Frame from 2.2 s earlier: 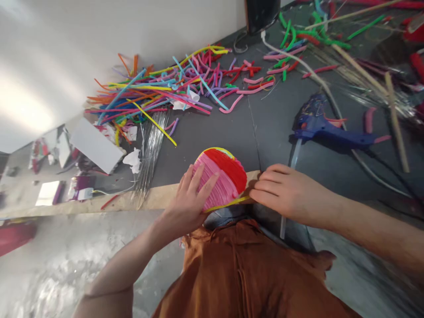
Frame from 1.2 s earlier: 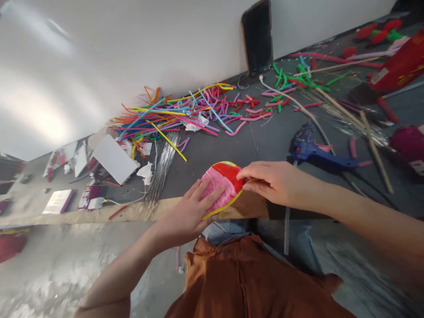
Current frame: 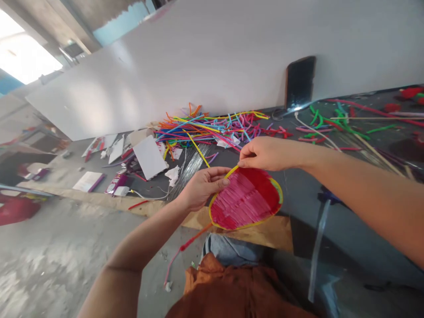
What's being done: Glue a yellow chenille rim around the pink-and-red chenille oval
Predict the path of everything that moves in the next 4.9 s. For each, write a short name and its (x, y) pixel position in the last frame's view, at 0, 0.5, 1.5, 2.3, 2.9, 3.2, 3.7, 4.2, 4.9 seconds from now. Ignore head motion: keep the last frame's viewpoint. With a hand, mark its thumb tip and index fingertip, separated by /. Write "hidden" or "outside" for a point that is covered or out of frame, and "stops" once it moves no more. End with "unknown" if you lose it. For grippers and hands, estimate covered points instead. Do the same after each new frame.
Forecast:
pink-and-red chenille oval with yellow rim: (246, 199) (255, 208) (253, 203) (253, 204) (253, 207) (252, 206) (249, 205) (257, 192) (259, 204)
left hand: (234, 181)/(235, 173) (244, 185)/(244, 178) (245, 179)/(249, 173) (244, 176)/(248, 174) (251, 176)/(249, 179) (248, 175)/(248, 178) (249, 174)/(247, 177) (246, 165)/(243, 165) (255, 173)/(251, 176)
right hand: (240, 164)/(246, 170) (247, 176)/(253, 181) (254, 170)/(260, 176) (255, 175)/(255, 182) (254, 173)/(252, 179) (268, 175)/(263, 179) (268, 184)/(264, 186) (266, 166)/(263, 168) (263, 174)/(259, 176)

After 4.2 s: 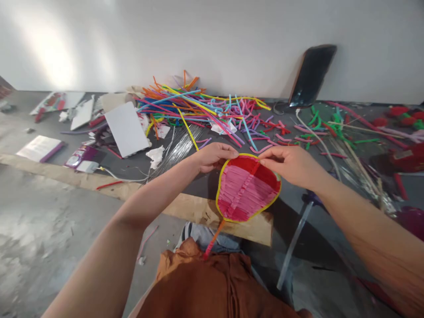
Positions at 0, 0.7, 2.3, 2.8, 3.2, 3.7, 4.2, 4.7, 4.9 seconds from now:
pink-and-red chenille oval with yellow rim: (246, 187) (247, 198) (245, 196) (245, 200) (249, 202) (249, 206) (247, 202) stops
blue hot glue gun: (313, 197) (313, 197) (313, 197) (333, 188) (314, 176) (283, 157) (272, 160) (275, 158) (276, 158)
left hand: (241, 157)/(237, 156) (248, 167)/(243, 170) (249, 165)/(246, 167) (244, 167)/(243, 171) (248, 168)/(247, 174) (249, 170)/(249, 174) (236, 166)/(243, 168) (230, 202)/(238, 180) (229, 201)/(239, 180)
right hand: (261, 161)/(257, 163) (256, 169)/(251, 171) (388, 232)/(388, 249) (340, 200)/(351, 176) unknown

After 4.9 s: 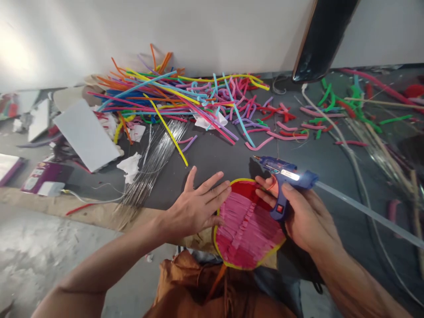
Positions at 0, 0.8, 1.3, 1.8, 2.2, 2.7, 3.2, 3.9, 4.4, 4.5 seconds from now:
pink-and-red chenille oval with yellow rim: (248, 223) (252, 225) (253, 224) (254, 227) (254, 229) (255, 232) (250, 231) (251, 229) (254, 227) (254, 226)
blue hot glue gun: (285, 178) (285, 178) (286, 177) (287, 181) (287, 181) (289, 184) (292, 189) (302, 182) (310, 191) (314, 195)
left hand: (224, 220)/(234, 192) (229, 235)/(238, 182) (235, 242)/(247, 187) (215, 257)/(220, 206) (225, 281)/(230, 226) (228, 286)/(235, 241) (225, 186)/(233, 179) (229, 184)/(233, 189) (227, 182)/(231, 184) (228, 182)/(231, 184)
right hand: (283, 181)/(276, 179) (284, 180)/(275, 179) (284, 181)/(275, 178) (283, 182)/(276, 179) (282, 183)/(277, 180) (285, 186)/(280, 183) (292, 185)/(285, 184) (305, 182)/(294, 179) (312, 187)/(299, 187) (321, 189)/(308, 190)

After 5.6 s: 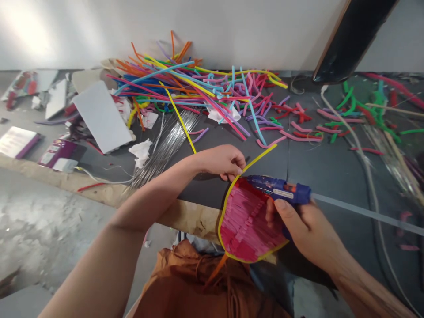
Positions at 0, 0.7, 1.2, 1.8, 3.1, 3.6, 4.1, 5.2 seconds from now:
blue hot glue gun: (280, 192) (279, 193) (279, 193) (283, 195) (330, 199) (330, 199) (330, 200) (326, 199)
left hand: (240, 174)/(240, 176) (241, 173)/(241, 176) (241, 174)/(240, 176) (240, 174)/(241, 176) (240, 174)/(241, 177) (242, 172)/(242, 178) (243, 173)/(247, 178) (251, 178)/(248, 180)
right hand: (277, 201)/(273, 216) (275, 200)/(273, 218) (273, 202)/(274, 221) (275, 204)/(275, 221) (331, 205)/(312, 215) unknown

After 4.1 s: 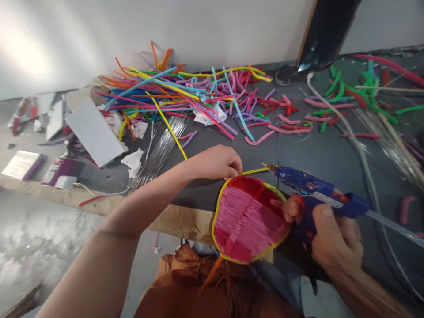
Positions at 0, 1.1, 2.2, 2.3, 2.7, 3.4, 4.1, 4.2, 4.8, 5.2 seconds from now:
blue hot glue gun: (317, 194) (313, 193) hidden hidden hidden (314, 155) (289, 171) (289, 173) (285, 178) (284, 178)
left hand: (233, 173)/(238, 178) (240, 178)/(240, 180) (238, 176)/(242, 179) (239, 176)/(242, 179) (239, 176)/(242, 180) (238, 176)/(244, 177) (239, 178)/(244, 177) (238, 177)/(245, 178) (249, 179)/(250, 178) (250, 178)/(248, 180)
right hand: (317, 204)/(299, 212) (315, 203)/(301, 203) unknown

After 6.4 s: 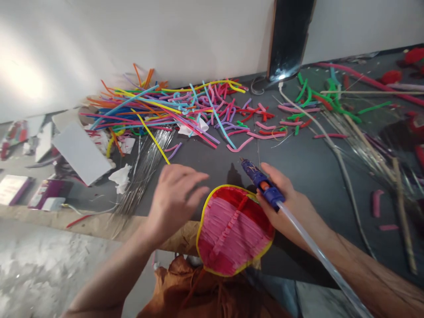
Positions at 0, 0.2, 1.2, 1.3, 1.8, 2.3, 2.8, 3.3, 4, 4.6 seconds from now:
pink-and-red chenille oval with yellow rim: (234, 230) (233, 231) (223, 232) stops
blue hot glue gun: (262, 185) (263, 185) (287, 215) (282, 214) (276, 209) (275, 209) (290, 210) (268, 176) (263, 178) (287, 178)
left hand: (203, 183)/(205, 177) (238, 189)/(240, 186) (228, 187)/(227, 190) (228, 187)/(227, 190) (227, 186)/(226, 191) (227, 186)/(227, 189) (226, 187)/(226, 191) (226, 187)/(227, 191) (233, 191)/(234, 186) (238, 192)/(236, 193)
right hand: (259, 194)/(259, 164) (261, 192)/(259, 164) (279, 228)/(275, 204) (275, 227)/(271, 204) (267, 220)/(267, 200) (265, 220)/(267, 200) (274, 219)/(280, 197) (249, 188)/(261, 168) (250, 190)/(260, 168) (271, 189)/(277, 168)

